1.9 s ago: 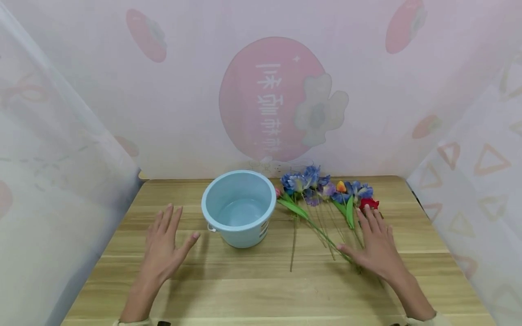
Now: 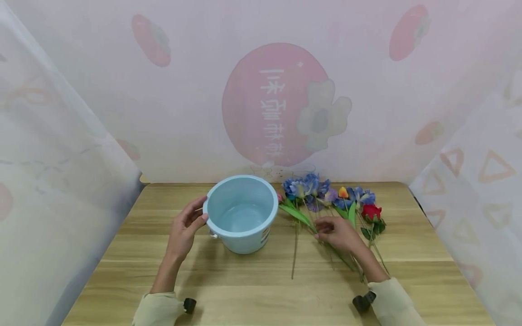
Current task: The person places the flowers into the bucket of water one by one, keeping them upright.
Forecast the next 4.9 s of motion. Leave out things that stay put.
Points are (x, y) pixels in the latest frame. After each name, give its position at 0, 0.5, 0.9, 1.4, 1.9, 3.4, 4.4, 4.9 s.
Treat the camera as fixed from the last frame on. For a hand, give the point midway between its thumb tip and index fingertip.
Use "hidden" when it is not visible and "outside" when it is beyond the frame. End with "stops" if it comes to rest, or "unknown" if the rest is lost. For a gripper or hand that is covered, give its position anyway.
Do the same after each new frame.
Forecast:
pink tulip: (310, 225) (310, 224) (309, 224) (311, 214) (310, 198) (289, 152) (248, 157) (235, 170)
right hand: (305, 229) (306, 231) (307, 231) (307, 223) (304, 211) (278, 166) (241, 170) (229, 182)

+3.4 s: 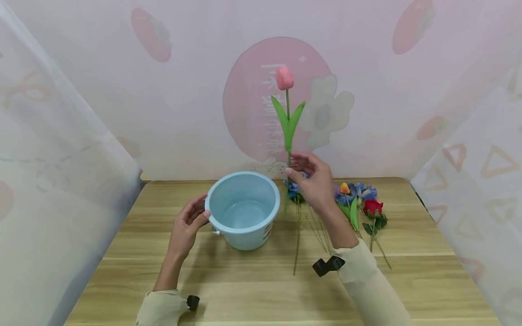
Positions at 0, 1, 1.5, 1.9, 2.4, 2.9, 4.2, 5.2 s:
pink tulip: (289, 148) (248, 154) (235, 167) (228, 175) (228, 181) (231, 191) stops
right hand: (278, 162) (242, 167) (230, 179) (224, 187) (224, 195) (225, 196) (277, 181) (309, 196)

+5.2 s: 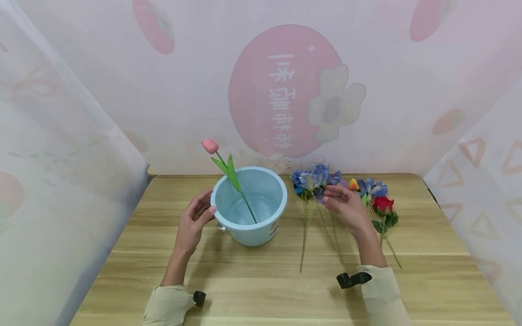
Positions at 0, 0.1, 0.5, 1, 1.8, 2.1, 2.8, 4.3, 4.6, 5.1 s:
blue iris: (305, 179) (305, 179) (305, 179) (309, 177) (315, 164) (316, 160) (305, 145) (256, 126) (251, 136) (245, 144)
right hand: (316, 193) (315, 194) (311, 199) (308, 203) (310, 193) (309, 191) (296, 178) (251, 159) (247, 166) (242, 175)

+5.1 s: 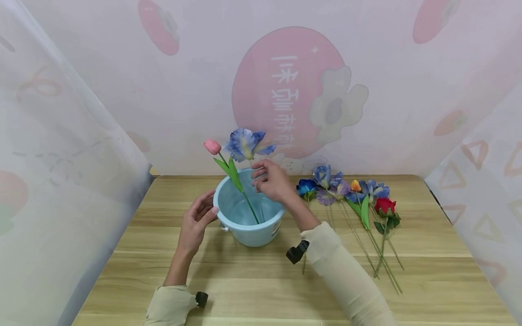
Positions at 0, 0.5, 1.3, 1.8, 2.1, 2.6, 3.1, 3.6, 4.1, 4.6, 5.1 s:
right hand: (245, 176) (241, 182) (242, 179) (264, 173) (282, 173) (311, 179) (323, 188) (325, 193) (325, 194) (322, 198) (318, 205)

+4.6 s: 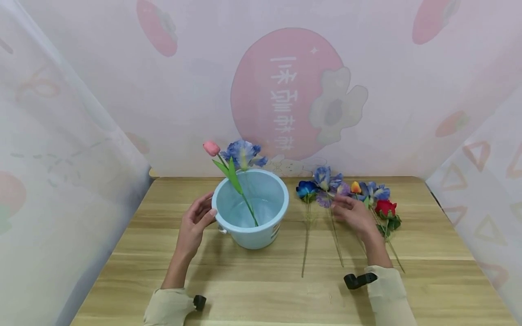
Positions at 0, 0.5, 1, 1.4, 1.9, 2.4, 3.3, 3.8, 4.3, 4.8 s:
blue iris: (325, 177) (325, 179) (325, 170) (328, 162) (330, 147) (319, 122) (289, 100) (273, 118) (263, 133) (258, 142)
right hand: (322, 200) (318, 207) (319, 202) (318, 196) (315, 187) (301, 168) (269, 148) (257, 160) (249, 172) (246, 179)

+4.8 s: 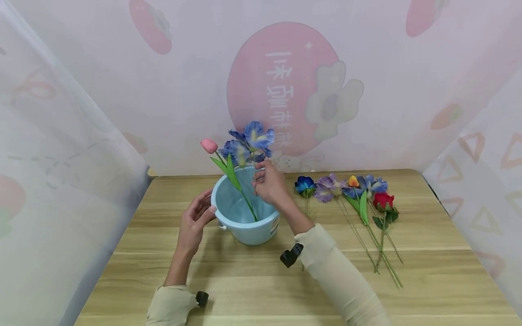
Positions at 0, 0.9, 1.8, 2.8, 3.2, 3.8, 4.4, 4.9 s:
blue iris: (255, 139) (272, 153) stops
right hand: (244, 176) (246, 177) (272, 177) (304, 192) (306, 197) (302, 203) (297, 204) (298, 201)

